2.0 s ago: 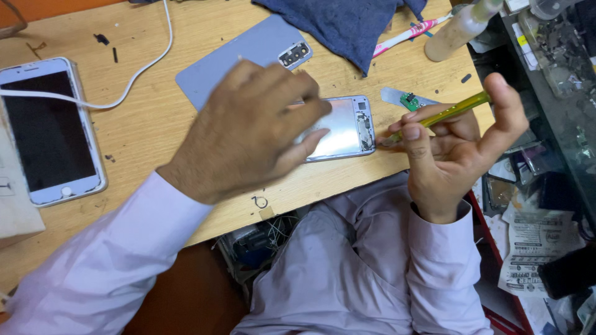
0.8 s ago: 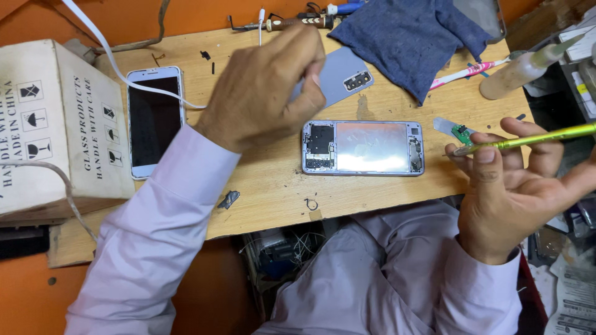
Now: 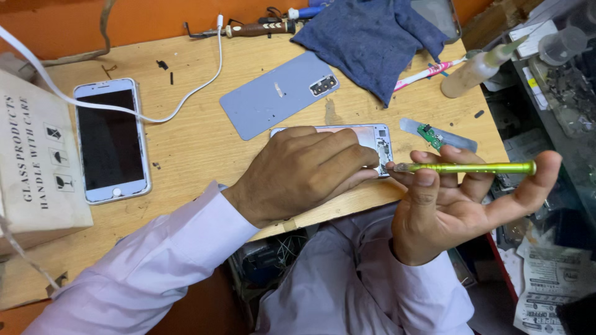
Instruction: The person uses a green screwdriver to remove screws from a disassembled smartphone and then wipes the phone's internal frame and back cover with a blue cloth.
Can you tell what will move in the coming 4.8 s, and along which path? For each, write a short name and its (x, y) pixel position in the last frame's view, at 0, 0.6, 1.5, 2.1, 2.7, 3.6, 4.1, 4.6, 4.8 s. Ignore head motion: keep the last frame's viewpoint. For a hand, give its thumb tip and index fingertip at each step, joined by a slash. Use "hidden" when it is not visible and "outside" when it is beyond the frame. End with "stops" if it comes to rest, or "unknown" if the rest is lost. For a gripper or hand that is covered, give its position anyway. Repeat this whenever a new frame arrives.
green screwdriver: (461, 168) (443, 176) (472, 148) (441, 139) (442, 128) (436, 122) stops
left hand: (373, 182)/(366, 161) (374, 184)/(365, 161) (356, 165)/(345, 128) (351, 184)/(343, 153) (352, 184)/(344, 153) (350, 185)/(346, 151) stops
right hand: (423, 163)/(541, 176) (407, 170)/(522, 188) (438, 146)/(554, 143) (412, 145)/(492, 123) (411, 134)/(497, 112) (406, 129)/(489, 102) (410, 129)/(493, 104) (409, 131)/(489, 103) (407, 130)/(486, 106)

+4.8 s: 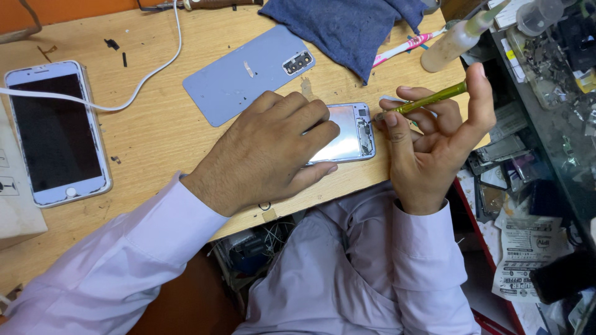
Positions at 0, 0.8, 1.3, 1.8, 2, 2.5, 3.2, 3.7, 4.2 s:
green screwdriver: (422, 102) (423, 104) (415, 107) (399, 100) (403, 96) (398, 95) (403, 92) (428, 102) (434, 98)
left hand: (331, 172)/(327, 136) (331, 171)/(327, 137) (330, 171)/(327, 136) (328, 172)/(327, 139) (330, 171)/(329, 135) (330, 170)/(329, 136) (330, 170)/(327, 137) (329, 172)/(328, 137) (231, 43)/(224, 42)
right hand: (392, 111)/(475, 82) (393, 112)/(476, 85) (386, 117)/(459, 89) (374, 107)/(428, 72) (374, 106)/(421, 65) (372, 108)/(421, 67) (375, 109)/(431, 67) (397, 109)/(470, 83) (409, 116)/(474, 88)

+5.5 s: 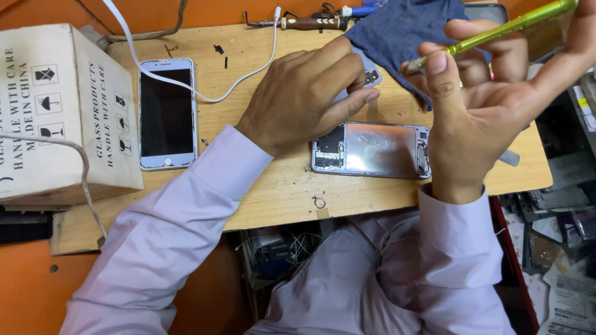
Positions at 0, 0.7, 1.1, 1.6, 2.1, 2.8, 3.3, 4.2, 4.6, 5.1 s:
green screwdriver: (488, 36) (448, 74) (441, 77) (433, 82) (342, 97) (324, 103) (326, 101) (339, 102) (370, 90) (466, 85)
left hand: (375, 95)/(350, 82) (376, 102)/(358, 87) (374, 101)/(358, 87) (349, 54)/(335, 34) (325, 35)/(316, 33) (326, 30)/(315, 27) (318, 37)/(310, 37) (320, 56)/(308, 52) (319, 63)/(309, 60) (310, 97)/(304, 91)
right hand: (445, 58)/(576, 19) (417, 83)/(546, 52) (414, 86)/(541, 55) (397, 101)/(506, 56) (327, 119)/(362, 68) (311, 121)/(329, 66) (306, 117)/(334, 68) (325, 116)/(354, 74) (354, 105)/(408, 66) (437, 92)/(534, 67)

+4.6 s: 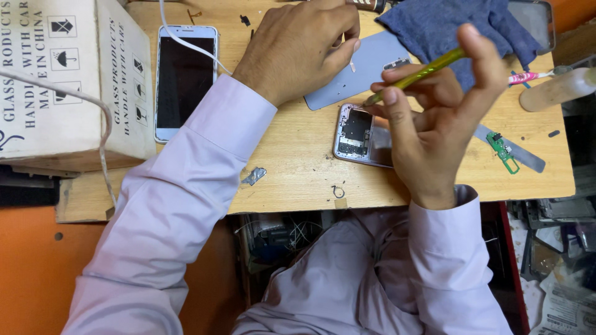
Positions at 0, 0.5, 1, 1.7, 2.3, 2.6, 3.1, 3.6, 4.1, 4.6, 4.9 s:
green screwdriver: (414, 76) (519, 81) (503, 78) (506, 84) (499, 84) (494, 87) (498, 91) (402, 121) (386, 135) (395, 134) (396, 129)
left hand: (355, 42)/(343, 38) (340, 79)/(334, 72) (340, 79)/(334, 74) (410, 100)/(402, 86) (417, 104)/(401, 89) (414, 105)/(400, 87) (411, 80)/(397, 39) (398, 54)/(376, 29) (399, 46)/(376, 28) (397, 37)/(373, 24) (390, 43)/(369, 29)
right hand: (391, 91)/(467, 52) (485, 86)/outside (467, 95)/(580, 69) (467, 103)/outside (460, 104)/(584, 78) (456, 104)/(577, 78) (447, 109)/(566, 72) (379, 142)/(432, 95) (373, 143)/(395, 107) (377, 148)/(410, 111) (365, 133)/(432, 92)

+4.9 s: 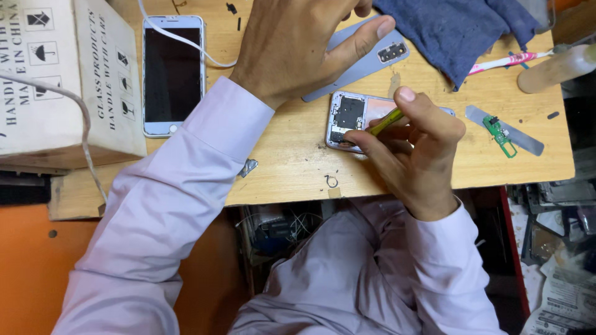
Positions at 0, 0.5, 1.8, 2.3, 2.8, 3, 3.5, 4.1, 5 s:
green screwdriver: (382, 124) (398, 128) (471, 103) (508, 84) (428, 5) (428, 23) (464, 45) (425, 97) (380, 112)
left hand: (374, 36)/(352, 22) (373, 40)/(351, 28) (341, 54)/(327, 43) (336, 46)/(320, 36) (372, 28)/(361, 30) (382, 36)/(374, 41) (362, 104)/(354, 101) (350, 117)/(339, 120) (345, 97)/(337, 93)
right hand: (353, 129)/(414, 85) (377, 141)/(432, 99) (439, 119)/(537, 86) (471, 103)/(590, 64) (398, 18)/(401, 4) (389, 37)/(391, 30) (435, 72)/(431, 50) (387, 121)/(385, 102) (364, 128)/(362, 112)

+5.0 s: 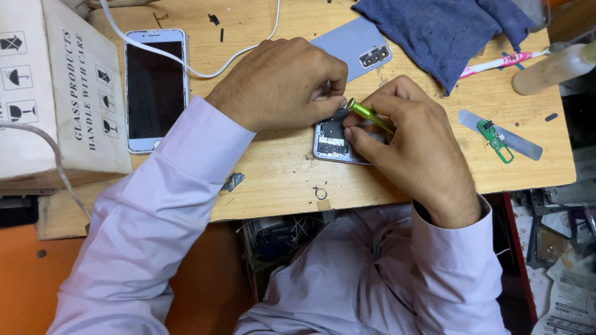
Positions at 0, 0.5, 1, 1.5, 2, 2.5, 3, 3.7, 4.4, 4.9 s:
green screwdriver: (371, 116) (369, 127) (370, 137) (497, 51) (501, 40) (484, 54) (466, 57) (474, 55) (384, 90) (383, 88)
left hand: (335, 101)/(327, 97) (334, 102)/(325, 99) (334, 77)/(324, 75) (308, 89)/(308, 85) (339, 63)/(326, 59) (386, 93)/(376, 77) (385, 91)/(369, 73) (389, 92)/(376, 64) (355, 78)/(340, 69) (354, 88)/(340, 77)
right hand: (355, 133)/(353, 117) (358, 138)/(356, 125) (368, 145)/(357, 130) (506, 51)/(488, 24) (459, 55)/(532, 8) (431, 55)/(581, 25) (410, 73)/(541, 41) (431, 73)/(573, 35) (356, 114)/(409, 58) (358, 112)/(410, 55)

